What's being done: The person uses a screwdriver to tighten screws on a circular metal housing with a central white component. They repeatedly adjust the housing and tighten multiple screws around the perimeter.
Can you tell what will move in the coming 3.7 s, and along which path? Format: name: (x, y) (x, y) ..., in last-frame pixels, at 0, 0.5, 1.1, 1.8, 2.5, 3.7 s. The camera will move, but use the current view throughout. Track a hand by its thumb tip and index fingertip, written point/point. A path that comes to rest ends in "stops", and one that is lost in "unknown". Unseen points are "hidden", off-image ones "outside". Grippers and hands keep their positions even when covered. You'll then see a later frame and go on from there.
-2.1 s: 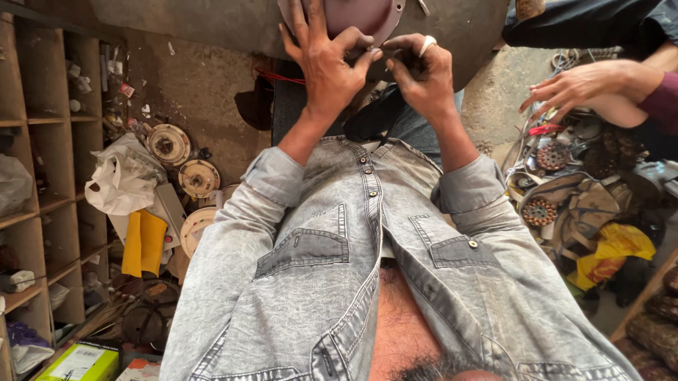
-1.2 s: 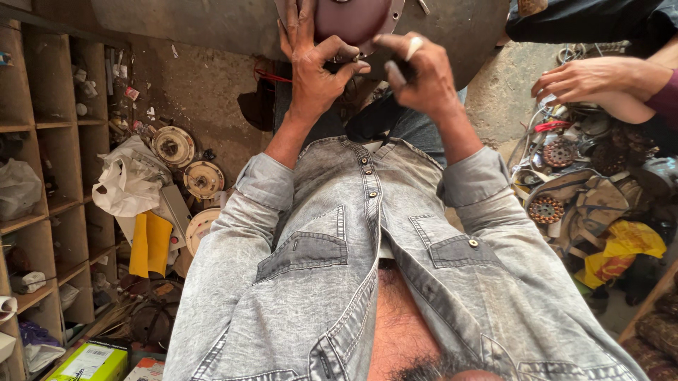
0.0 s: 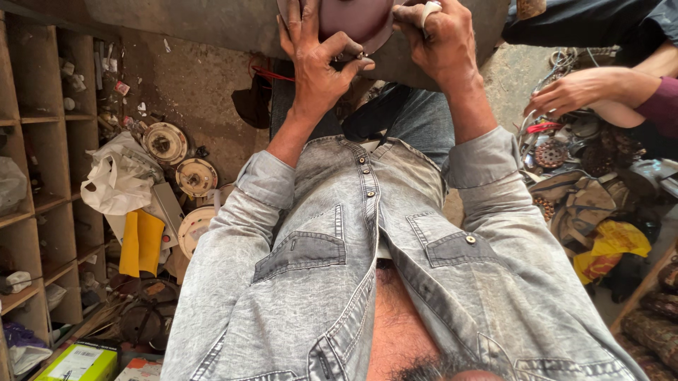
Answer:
maroon round metal motor housing with white capacitor: (344, 14) (346, 13) (342, 18) (350, 16) outside outside
left hand: (372, 62)/(355, 57) (374, 61)/(356, 55) (364, 60)/(351, 51) (366, 48)/(352, 40) (372, 48)/(348, 27) (360, 52)/(335, 30)

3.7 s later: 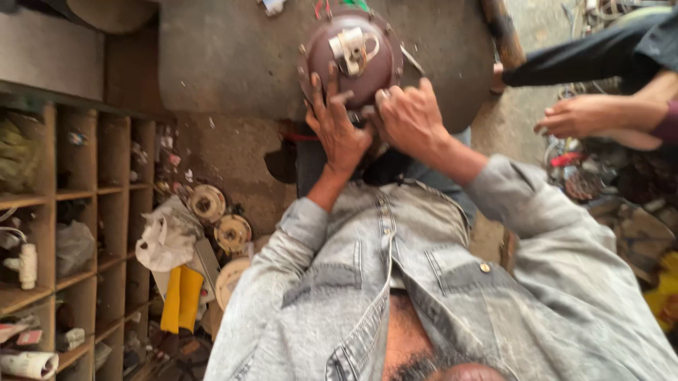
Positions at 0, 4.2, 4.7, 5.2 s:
maroon round metal motor housing with white capacitor: (351, 60) (358, 79) stops
left hand: (372, 109)/(350, 94) (360, 78)/(356, 53) (363, 80)/(356, 54) (367, 82)/(357, 53)

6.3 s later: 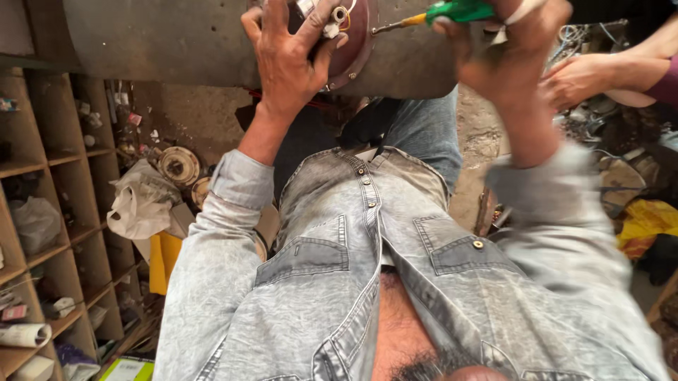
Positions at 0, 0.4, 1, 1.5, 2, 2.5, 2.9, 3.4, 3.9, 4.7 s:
maroon round metal motor housing with white capacitor: (324, 30) (320, 26) (327, 27) (320, 33) (314, 68) (311, 46) (313, 49) (310, 72) (316, 48) (309, 72)
green-handled screwdriver with yellow sleeve: (429, 17) (442, 41) (458, 49) (420, 53) (428, 86) (419, 57) (428, 108) (435, 133) (418, 42) (444, 155)
left hand: (344, 34)/outside (365, 38)/(358, 2) (382, 67)/(390, 29) (363, 89)/(359, 66) (366, 134)/(360, 116) (363, 127)/(357, 103) (366, 130)/(362, 110) (365, 135)/(365, 131) (367, 131)/(362, 109) (348, 119)/(371, 122)
right hand: (443, 27)/(468, 0) (503, 67)/(486, 53) (487, 73)/(482, 49) (483, 134)/(481, 126) (502, 134)/(527, 119) (463, 125)/(496, 108) (509, 189)/(508, 153) (524, 175)/(525, 170) (494, 105)/(476, 101) (549, 184)/(533, 196)

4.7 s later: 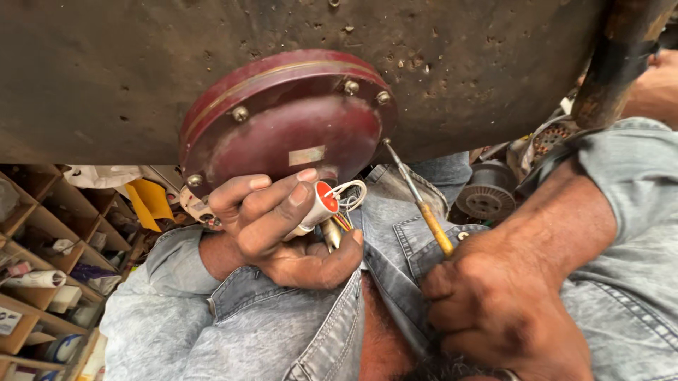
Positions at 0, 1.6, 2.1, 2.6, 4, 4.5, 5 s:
maroon round metal motor housing with white capacitor: (288, 135) hidden outside (302, 139) (318, 50) (323, 5) (323, 5)
green-handled screwdriver with yellow sleeve: (441, 235) outside hidden hidden hidden hidden outside
right hand: (522, 358)/(508, 330) outside (349, 18)/outside (312, 176)/(398, 129) (425, 12)/outside unknown

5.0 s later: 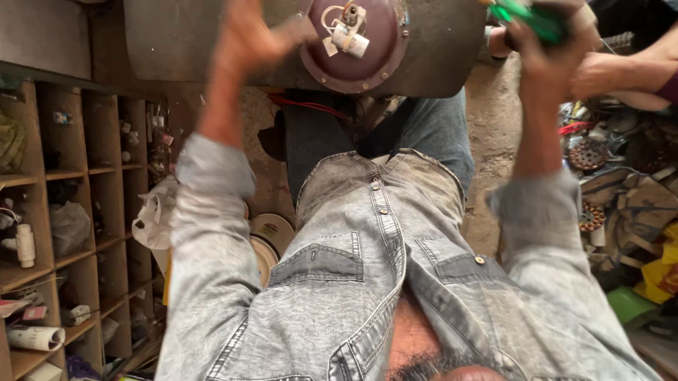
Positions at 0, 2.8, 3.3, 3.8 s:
maroon round metal motor housing with white capacitor: (352, 36) (378, 60) (373, 80) (367, 62)
green-handled screwdriver with yellow sleeve: (514, 13) hidden hidden (459, 28)
left hand: (322, 77)/outside (391, 99)/(337, 32) (369, 117)/(326, 54) (377, 124)/(320, 40)

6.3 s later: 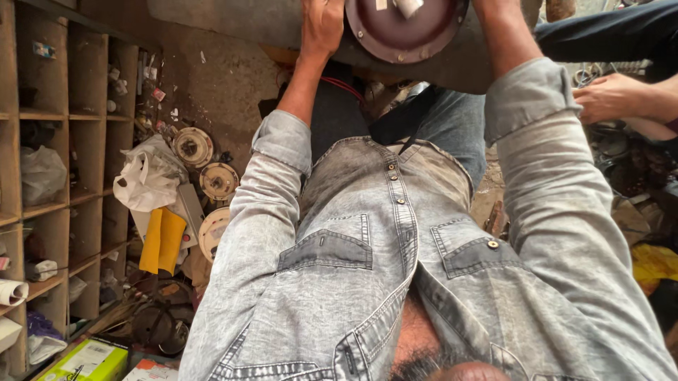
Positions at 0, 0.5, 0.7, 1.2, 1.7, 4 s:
maroon round metal motor housing with white capacitor: hidden hidden (402, 7) outside outside hidden

